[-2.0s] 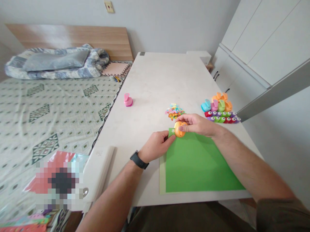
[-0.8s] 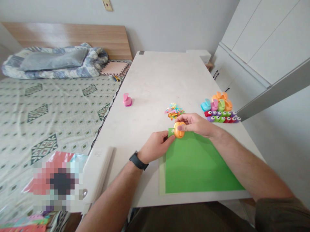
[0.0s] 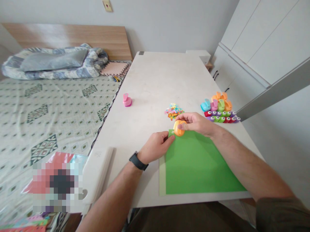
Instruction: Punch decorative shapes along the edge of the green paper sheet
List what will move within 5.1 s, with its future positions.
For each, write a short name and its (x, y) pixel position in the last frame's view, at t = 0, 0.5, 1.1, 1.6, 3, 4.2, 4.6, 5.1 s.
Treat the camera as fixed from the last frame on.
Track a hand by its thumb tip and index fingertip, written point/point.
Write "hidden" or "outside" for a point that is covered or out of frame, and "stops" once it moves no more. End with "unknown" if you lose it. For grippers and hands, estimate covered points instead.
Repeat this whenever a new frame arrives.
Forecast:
orange craft punch: (179, 128) (185, 111) (184, 107) (184, 107) (175, 101) (133, 101) stops
bright green paper sheet: (200, 160) (200, 161) (201, 165) (201, 164) (205, 171) (195, 172) (195, 173) (201, 171)
left hand: (175, 136)/(170, 145) (175, 137)/(167, 145) (175, 139)/(166, 147) (175, 139)/(166, 147) (177, 146)/(167, 151) stops
right hand: (178, 126)/(175, 122) (186, 107)/(185, 106) (182, 109)/(185, 102) (189, 99)/(185, 107) (174, 94)/(174, 99) (129, 97)/(134, 100) (129, 98)/(133, 100) (152, 103)/(153, 103)

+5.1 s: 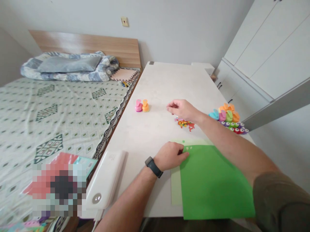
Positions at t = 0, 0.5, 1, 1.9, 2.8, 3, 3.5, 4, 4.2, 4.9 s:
orange craft punch: (222, 109) (222, 109) (222, 109) (222, 109) (222, 109) (222, 109) (222, 109) (222, 109) (219, 106) (206, 129)
right hand: (167, 110)/(167, 110) (186, 142)/(184, 139) (187, 135)/(185, 136) (210, 115)/(209, 116) (226, 105)/(227, 104) (226, 105)/(228, 104) (230, 101)/(230, 103) (220, 106)/(223, 105) (219, 105)/(222, 105) (204, 126)/(200, 120)

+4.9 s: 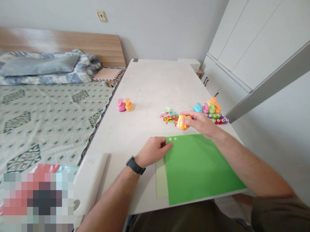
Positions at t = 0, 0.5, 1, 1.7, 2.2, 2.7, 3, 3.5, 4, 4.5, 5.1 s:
orange craft punch: (184, 122) (180, 132) (179, 135) (180, 136) (180, 137) (180, 136) (182, 130) (184, 118) (181, 116) (184, 117) (188, 117)
right hand: (183, 120)/(180, 114) (178, 129)/(176, 129) (176, 129)/(177, 132) (177, 126)/(180, 133) (177, 125)/(179, 132) (177, 125)/(180, 132) (180, 119)/(181, 126) (185, 108)/(184, 112) (182, 107)/(182, 111) (186, 104)/(184, 110) (186, 108)/(183, 112)

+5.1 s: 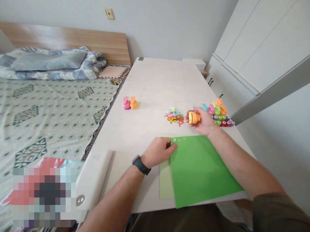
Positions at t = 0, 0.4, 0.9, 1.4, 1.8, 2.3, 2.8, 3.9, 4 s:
orange craft punch: (194, 117) (196, 119) (203, 125) (201, 123) (200, 122) (201, 121) (201, 120) (208, 119) (208, 120)
right hand: (192, 108)/(189, 113) (194, 110)/(190, 114) (206, 113)/(201, 117) (206, 118)/(201, 118) (205, 116)/(199, 118) (208, 112)/(199, 119) (207, 113)/(199, 121) (213, 114)/(202, 121) (214, 113)/(203, 120)

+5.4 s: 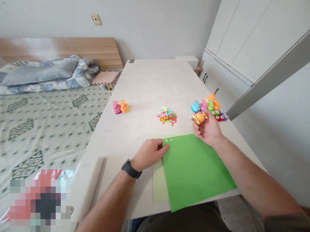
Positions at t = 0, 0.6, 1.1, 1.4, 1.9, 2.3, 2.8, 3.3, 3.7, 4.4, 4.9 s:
right hand: (206, 108)/(194, 118) (205, 108)/(195, 118) (205, 108)/(195, 118) (206, 107)/(195, 118) (204, 108)/(194, 117) (204, 108)/(195, 117) (204, 109)/(194, 118) (203, 110)/(195, 119) (206, 109)/(197, 122) stops

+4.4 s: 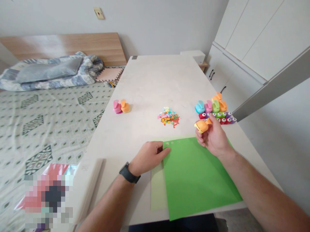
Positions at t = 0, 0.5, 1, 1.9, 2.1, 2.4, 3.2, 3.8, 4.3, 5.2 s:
right hand: (211, 114)/(201, 128) (214, 114)/(201, 129) (212, 114)/(200, 129) (210, 115)/(198, 129) (209, 115)/(197, 130) (208, 116)/(197, 129) (204, 117)/(196, 131) stops

